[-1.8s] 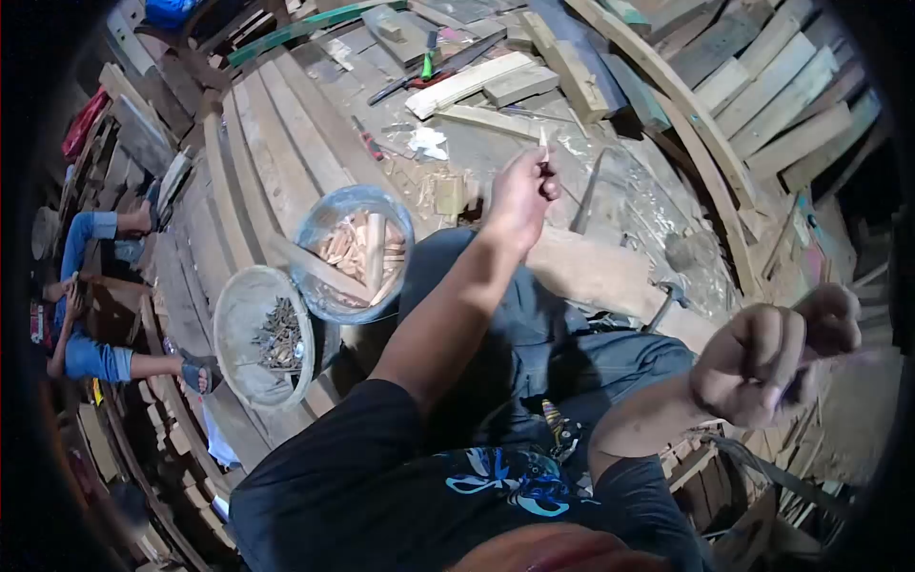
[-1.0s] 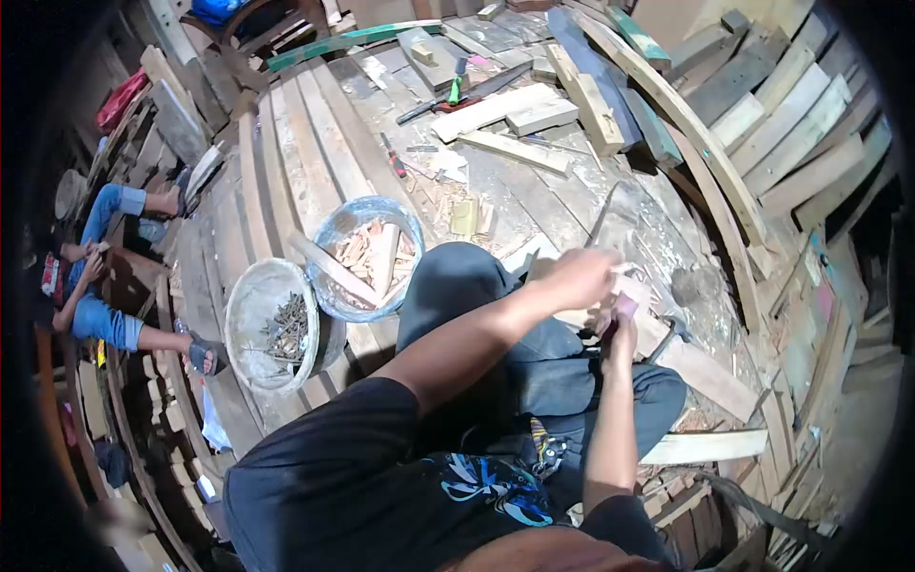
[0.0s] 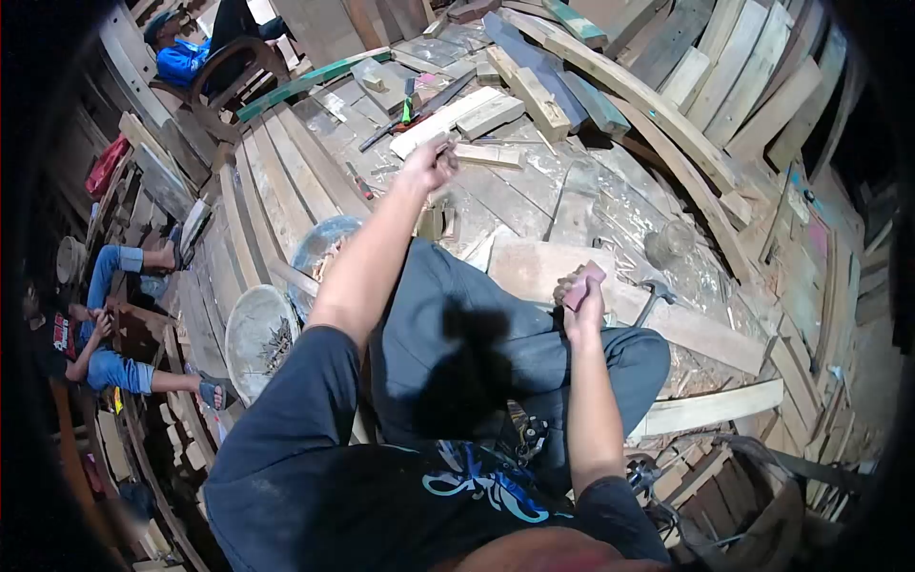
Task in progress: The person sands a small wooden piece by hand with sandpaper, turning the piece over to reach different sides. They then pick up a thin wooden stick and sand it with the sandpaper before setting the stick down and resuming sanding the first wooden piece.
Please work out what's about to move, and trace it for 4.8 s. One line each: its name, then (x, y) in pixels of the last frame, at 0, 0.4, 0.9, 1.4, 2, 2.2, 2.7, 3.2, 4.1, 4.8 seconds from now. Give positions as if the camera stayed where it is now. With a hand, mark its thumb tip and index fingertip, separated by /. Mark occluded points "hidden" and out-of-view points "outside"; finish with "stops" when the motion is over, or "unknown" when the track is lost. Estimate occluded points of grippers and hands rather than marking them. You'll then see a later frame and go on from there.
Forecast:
small thin wooden stick: (448, 146) (428, 129) (390, 119) (385, 124) (447, 127) (524, 196) (577, 285) (576, 280) (570, 284) (567, 293)
left hand: (446, 135)/(449, 138) (429, 131)/(433, 131) (385, 123)/(393, 124) (383, 126)/(389, 125) (437, 133)/(445, 129) (516, 196)/(523, 189) (569, 287)/(577, 280) (570, 283)/(578, 277) (558, 290)/(567, 282) (555, 299)/(565, 290)
right hand: (589, 277)/(579, 272) (586, 275)/(573, 268) (580, 274)/(568, 265) (582, 274)/(571, 265) (583, 273)/(570, 266) (582, 272)/(566, 260) (597, 272)/(581, 253) (601, 273)/(583, 256) (578, 282)/(583, 261) (578, 288)/(583, 269)

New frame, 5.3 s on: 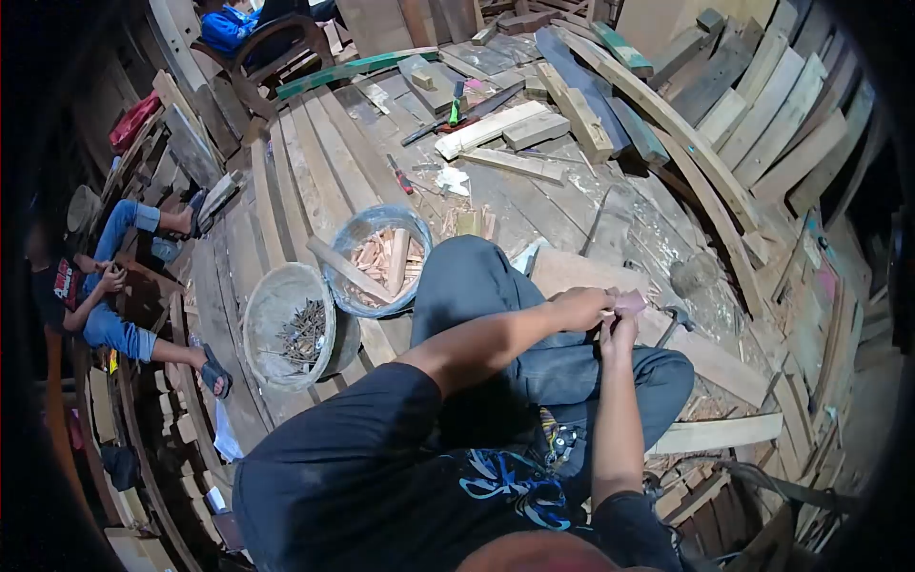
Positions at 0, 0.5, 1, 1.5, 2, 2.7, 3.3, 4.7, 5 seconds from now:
right hand: (618, 308)/(622, 292) (618, 308)/(622, 290) (616, 304)/(619, 287) (619, 300)/(624, 285) (624, 295)/(622, 282) (631, 290)/(627, 284) (652, 297)/(635, 280) stops

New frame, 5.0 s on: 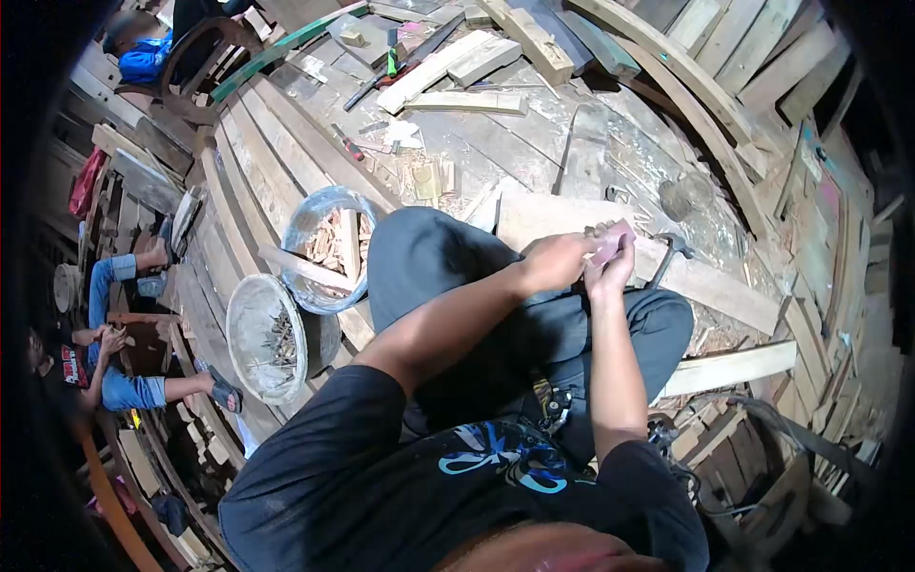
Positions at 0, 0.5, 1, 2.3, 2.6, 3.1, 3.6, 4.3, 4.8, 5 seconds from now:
pink sandpaper: (610, 243) (607, 243) (611, 242) (612, 237) (609, 235) (620, 233) (626, 231) (623, 234) (626, 232) (631, 231)
small thin wooden stick: (592, 253) (593, 249) (595, 254) (597, 245) (595, 243) stops
left hand: (582, 262)/(596, 249) (579, 259)/(595, 244) (583, 263)/(600, 249) (589, 250)/(600, 239) (589, 246)/(599, 240) (588, 239)/(592, 229) (587, 245)/(588, 231) stops
right hand: (630, 235)/(612, 224) (626, 237)/(609, 224) (628, 237)/(610, 223) (642, 238)/(619, 218) (635, 233)/(611, 213) (617, 232)/(617, 216) (606, 234)/(619, 216) (622, 230)/(623, 214) (608, 233)/(622, 214) (611, 233)/(624, 216)

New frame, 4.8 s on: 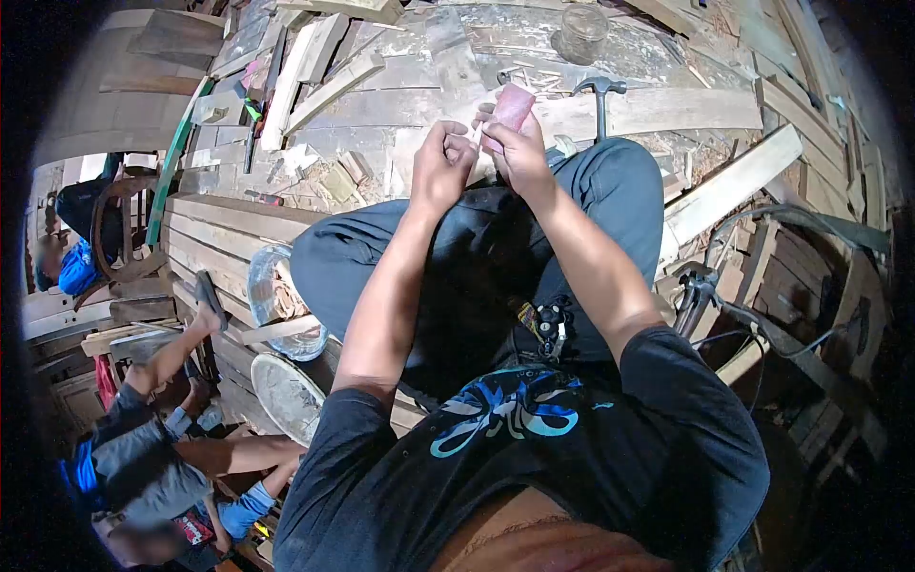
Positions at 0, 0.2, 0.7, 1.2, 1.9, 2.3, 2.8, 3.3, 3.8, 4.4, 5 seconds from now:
pink sandpaper: (510, 112) (513, 108) (515, 110) (514, 108) (514, 109) (506, 123) (508, 127) (512, 137) (509, 144) (512, 141) (511, 132)
small thin wooden stick: (479, 133) (479, 137) (475, 141) (476, 140) (483, 135) (485, 145) (488, 155) (492, 167) (490, 176) (491, 170) (494, 160)
left hand: (471, 150)/(463, 134) (472, 152)/(461, 136) (480, 155)/(465, 142) (476, 154)/(465, 141) (478, 156)/(472, 147) (477, 156)/(481, 140) (477, 169)/(486, 146) (482, 181)/(487, 160) (482, 189)/(489, 166) (482, 185)/(491, 159) (483, 170)/(495, 151)
right hand: (488, 126)/(496, 97) (491, 124)/(497, 98) (493, 125)/(504, 96) (493, 126)/(501, 100) (501, 116)/(498, 100) (511, 114)/(487, 113) (512, 121)/(492, 118) (510, 131)/(493, 130) (507, 138)/(491, 137) (507, 135)/(494, 132) (511, 125)/(496, 123)

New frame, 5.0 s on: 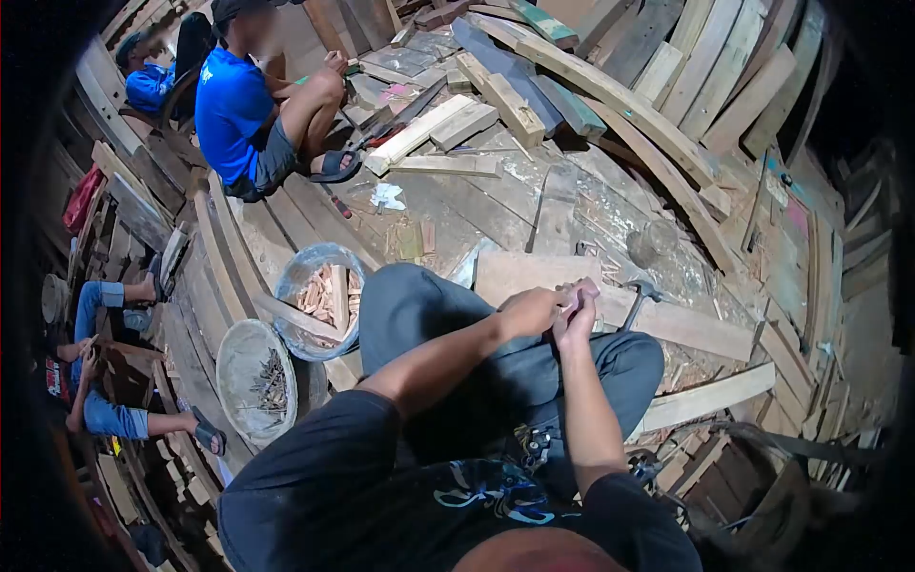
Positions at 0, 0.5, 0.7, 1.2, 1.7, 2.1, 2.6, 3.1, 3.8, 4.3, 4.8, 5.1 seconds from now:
pink sandpaper: (580, 295) (581, 283) (577, 281) (588, 281) (586, 297) (580, 296) (586, 287) (584, 287) (584, 282) (587, 280) stops
small thin wooden stick: (565, 309) (569, 292) (567, 293) (568, 297) (570, 299) (562, 304) (570, 295) (565, 302) (563, 277) (567, 275) (567, 279) (569, 291)
left hand: (555, 311)/(568, 302) (566, 297)/(567, 290) (561, 300)/(564, 295) (555, 304)/(565, 296) (560, 306)/(572, 289) (555, 311)/(563, 307) (559, 308)/(565, 303) (559, 305)/(569, 297) (560, 286)/(562, 271) (561, 281)/(560, 271) (563, 284)/(561, 274) (571, 295)/(567, 292)
right hand: (584, 290)/(575, 283) (583, 279)/(571, 273) (585, 274)/(570, 269) (593, 275)/(584, 270) (592, 293)/(585, 283) (589, 289)/(577, 283) (603, 286)/(585, 272) (603, 284)/(581, 267) (585, 276)/(581, 265) (575, 279)/(580, 266) (583, 278)/(586, 267) (599, 280)/(589, 268)

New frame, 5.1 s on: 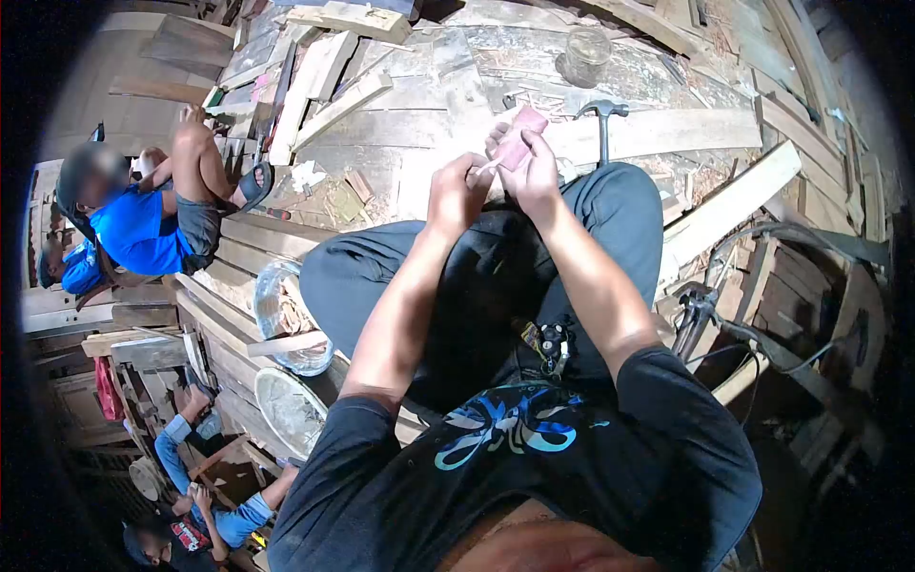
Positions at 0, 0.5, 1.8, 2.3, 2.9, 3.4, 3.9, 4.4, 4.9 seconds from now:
pink sandpaper: (520, 136) (525, 128) (518, 138) (520, 147) (523, 158) (524, 160) (527, 148) (523, 147) (534, 146)
small thin wooden stick: (489, 166) (489, 166) (497, 167) (502, 173) (502, 176) (503, 179) (499, 174) (496, 168) (508, 181)
left hand: (492, 169)/(488, 167) (494, 173)/(490, 169) (494, 172)/(484, 187) (498, 185)/(491, 189) (495, 192)/(491, 196) (499, 194)/(495, 197) (493, 180)/(493, 185) (502, 181)/(491, 191) (505, 183)/(498, 197)
right hand: (525, 131)/(506, 124) (504, 149)/(507, 125) (527, 129)/(510, 122) (528, 136)/(509, 130) (532, 142)/(511, 137) (533, 146)/(512, 141) (522, 140)/(507, 133) (521, 132)/(507, 127) (532, 134)/(518, 129)

